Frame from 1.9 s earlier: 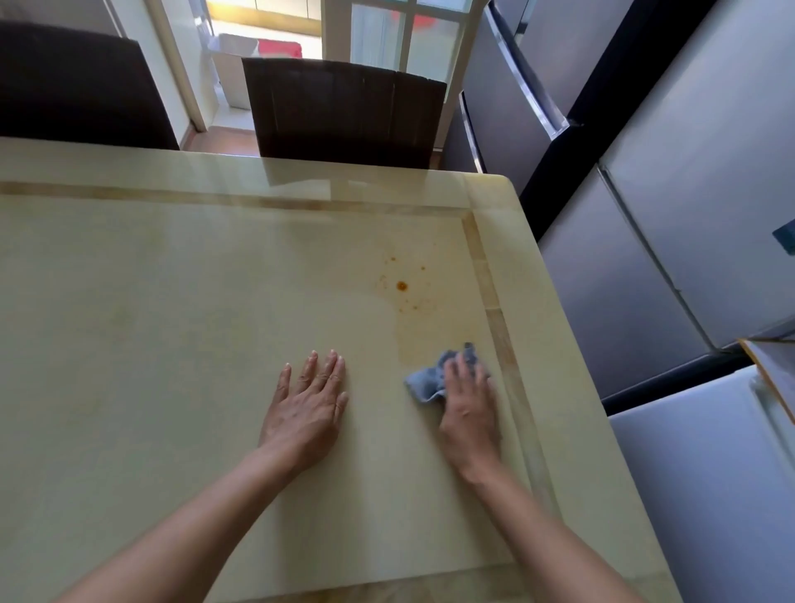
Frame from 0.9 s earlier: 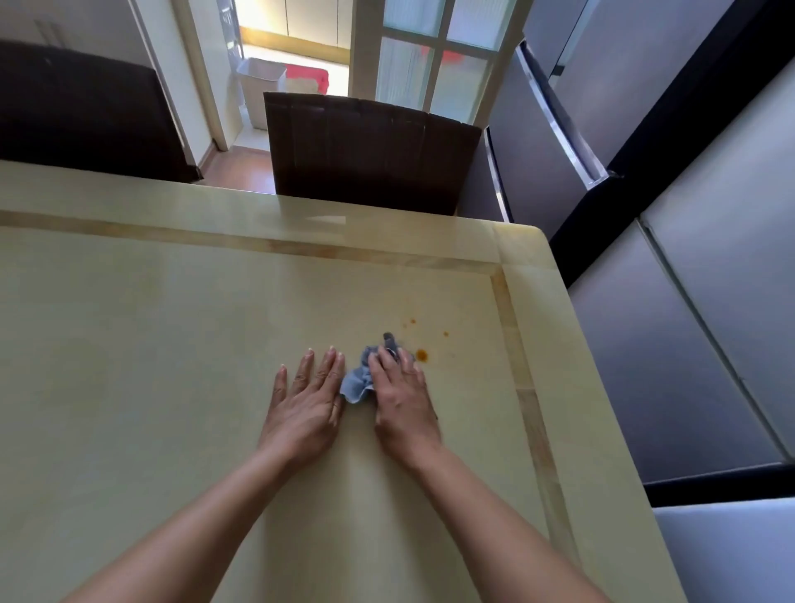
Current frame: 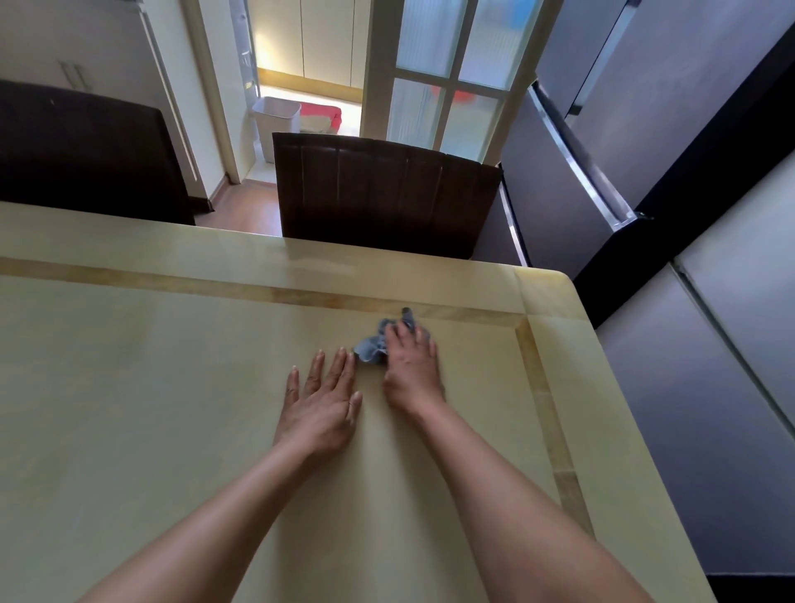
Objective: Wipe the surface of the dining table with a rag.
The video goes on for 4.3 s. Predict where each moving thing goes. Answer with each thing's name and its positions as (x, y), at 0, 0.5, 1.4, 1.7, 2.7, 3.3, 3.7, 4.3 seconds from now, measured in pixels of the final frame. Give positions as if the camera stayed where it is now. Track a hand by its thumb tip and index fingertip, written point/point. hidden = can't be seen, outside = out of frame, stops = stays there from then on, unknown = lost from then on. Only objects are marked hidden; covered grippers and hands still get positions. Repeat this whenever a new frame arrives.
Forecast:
blue-grey rag: (379, 342) (490, 327) (429, 261) (540, 278) (567, 377) (478, 519) (643, 529) outside
left hand: (356, 386)/(347, 344) (362, 361)/(353, 325) (374, 328)/(366, 297) (374, 328)/(364, 298) (436, 416)/(428, 376) (437, 510)/(431, 451) (455, 557)/(447, 493) outside/(453, 602)
right hand: (400, 356)/(393, 314) (505, 343)/(507, 310) (445, 273)/(434, 245) (551, 293)/(550, 270) (593, 405)/(585, 360) (521, 565)/(487, 484) (684, 587)/(671, 512) outside

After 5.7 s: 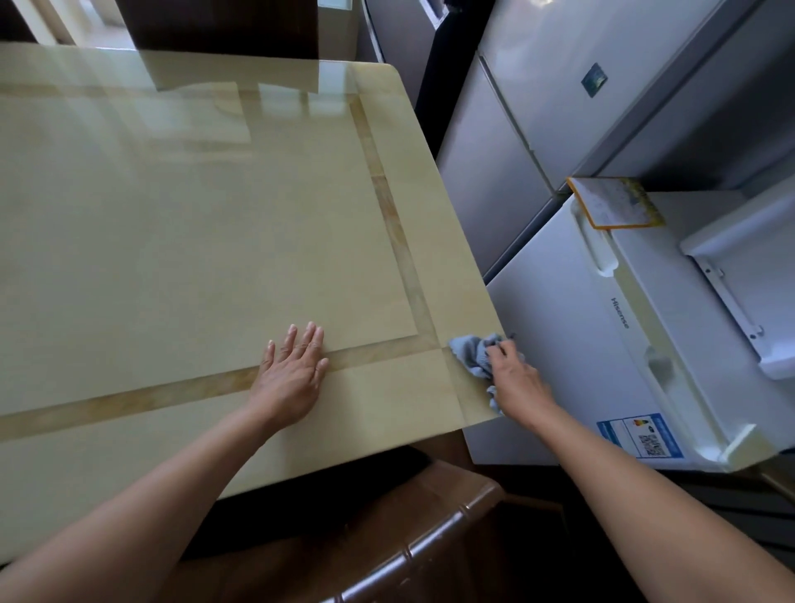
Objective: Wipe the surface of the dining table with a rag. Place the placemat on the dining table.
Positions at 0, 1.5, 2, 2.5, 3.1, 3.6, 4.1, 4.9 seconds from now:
blue-grey rag: (475, 356) (505, 381) (504, 381) (600, 420) outside outside outside outside
left hand: (322, 356)/(315, 324) (354, 393)/(346, 357) (361, 380)/(352, 351) (579, 429)/(587, 403) outside outside outside outside
right hand: (495, 392)/(491, 349) (517, 393)/(516, 375) (526, 400)/(517, 373) (608, 457)/(618, 415) outside outside outside outside

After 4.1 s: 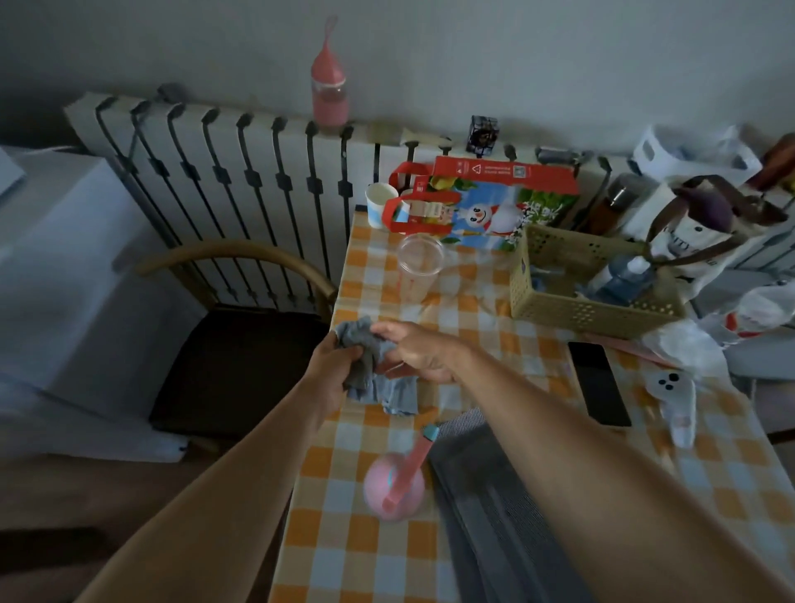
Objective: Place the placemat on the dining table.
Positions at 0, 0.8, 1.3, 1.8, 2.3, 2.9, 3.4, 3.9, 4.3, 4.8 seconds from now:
blue-grey rag: (361, 357) (365, 374) (365, 374) (365, 374) (365, 374) (365, 374) (365, 374) (365, 374) (365, 374) hidden
stack of grey placemats: (503, 516) (503, 516) (559, 570) (546, 547) (549, 576) (661, 528) (645, 573) (636, 538) (661, 530) outside
left hand: (354, 354)/(357, 335) (398, 336)/(408, 322) (536, 464)/(512, 430) (513, 443)/(479, 404) (517, 475)/(487, 437) (533, 501)/(521, 479) (550, 555)/(530, 508) (545, 530)/(526, 498) (529, 533)/(529, 512) unknown
right hand: (387, 361)/(371, 328) (511, 422)/(502, 408) outside outside outside outside outside/(744, 585) (727, 584)/(735, 547) (769, 545)/(779, 533) outside

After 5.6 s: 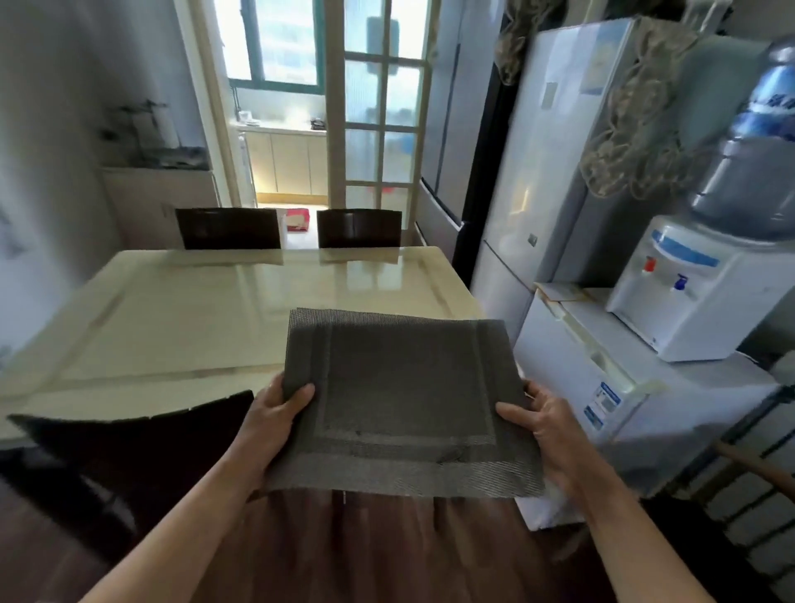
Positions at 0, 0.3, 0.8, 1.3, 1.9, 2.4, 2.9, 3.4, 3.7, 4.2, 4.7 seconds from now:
stack of grey placemats: (404, 400) (362, 348) (353, 336) (378, 357) (379, 378) (379, 378) (396, 364) stops
stained grey woven placemat: hidden hidden hidden hidden hidden hidden (371, 335) (295, 296) (250, 287) (203, 281) (174, 280)
left hand: (314, 385)/(316, 367) (288, 324)/(288, 313) (292, 302)/(294, 299) (331, 321)/(335, 320) (330, 340)/(326, 343) (328, 341)/(328, 344) (330, 338)/(332, 331) (242, 296)/(242, 291) (192, 285)/(189, 280) (141, 280)/(136, 271) (120, 281)/(116, 274)
right hand: (494, 406)/(493, 384) (431, 330)/(436, 313) (397, 304)/(400, 291) (417, 325)/(418, 316) (423, 339)/(426, 336) (428, 335)/(423, 337) (420, 335)/(418, 329) (346, 295)/(345, 289) (305, 286)/(306, 277) (258, 279)/(255, 278) (218, 274)/(218, 274)

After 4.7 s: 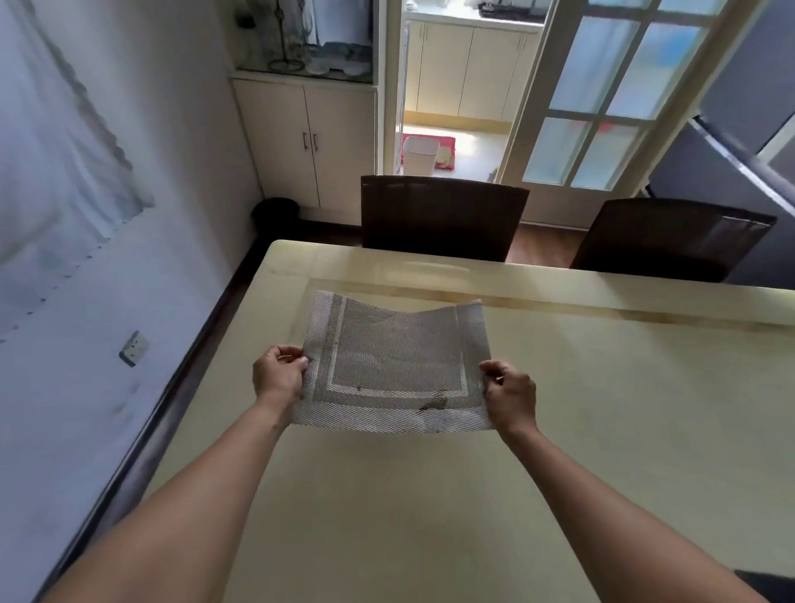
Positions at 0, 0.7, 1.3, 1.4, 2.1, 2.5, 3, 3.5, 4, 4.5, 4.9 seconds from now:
stack of grey placemats: (768, 588) (768, 588) (768, 588) (768, 588) (768, 588) (768, 588) (768, 588) (768, 588) (768, 588) outside outside
stained grey woven placemat: (395, 364) (380, 344) (382, 343) (381, 343) (383, 343) (384, 342) (377, 339) stops
left hand: (305, 361)/(302, 354) (302, 349)/(297, 341) (304, 342)/(301, 337) (305, 342)/(301, 337) (307, 345)/(303, 339) (318, 349)/(327, 344) (412, 416)/(418, 401) outside/(728, 575) outside outside outside
right hand: (486, 374)/(480, 368) (451, 371)/(453, 350) (458, 369)/(455, 354) (458, 369)/(455, 354) (462, 368)/(457, 354) (451, 375)/(444, 368) (500, 433)/(487, 405) outside outside outside outside

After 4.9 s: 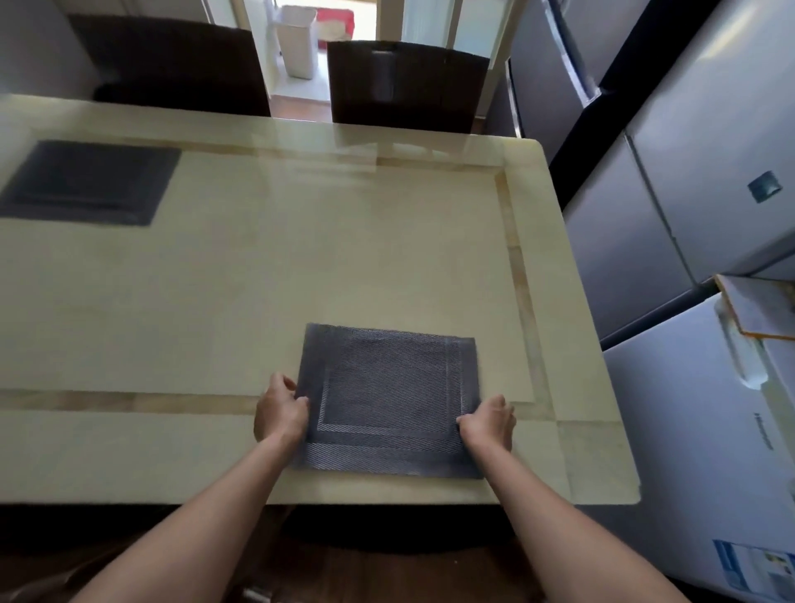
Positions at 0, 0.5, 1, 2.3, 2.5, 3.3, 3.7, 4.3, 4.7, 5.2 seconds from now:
stack of grey placemats: (388, 400) (375, 434) (375, 434) (375, 434) (375, 434) (375, 434) (375, 434) (388, 398) (387, 401) (386, 410)
grey woven placemat: hidden (383, 398) (412, 273) (435, 200) (434, 200) (439, 196) (441, 191) (436, 203) stops
left hand: (303, 398)/(294, 391) (298, 386)/(302, 375) (330, 272)/(336, 256) (370, 205)/(365, 194) (370, 205)/(365, 193) (391, 215)/(394, 206) (386, 227)/(383, 214) (322, 364)/(303, 358) (313, 379)/(298, 375) (307, 368)/(305, 368)
right hand: (464, 417)/(490, 406) (477, 400)/(478, 383) (493, 303)/(487, 266) (501, 225)/(498, 208) (500, 225)/(496, 208) (493, 231)/(486, 220) (490, 238)/(487, 227) (472, 382)/(485, 377) (466, 401)/(481, 393) (472, 391)/(474, 393)

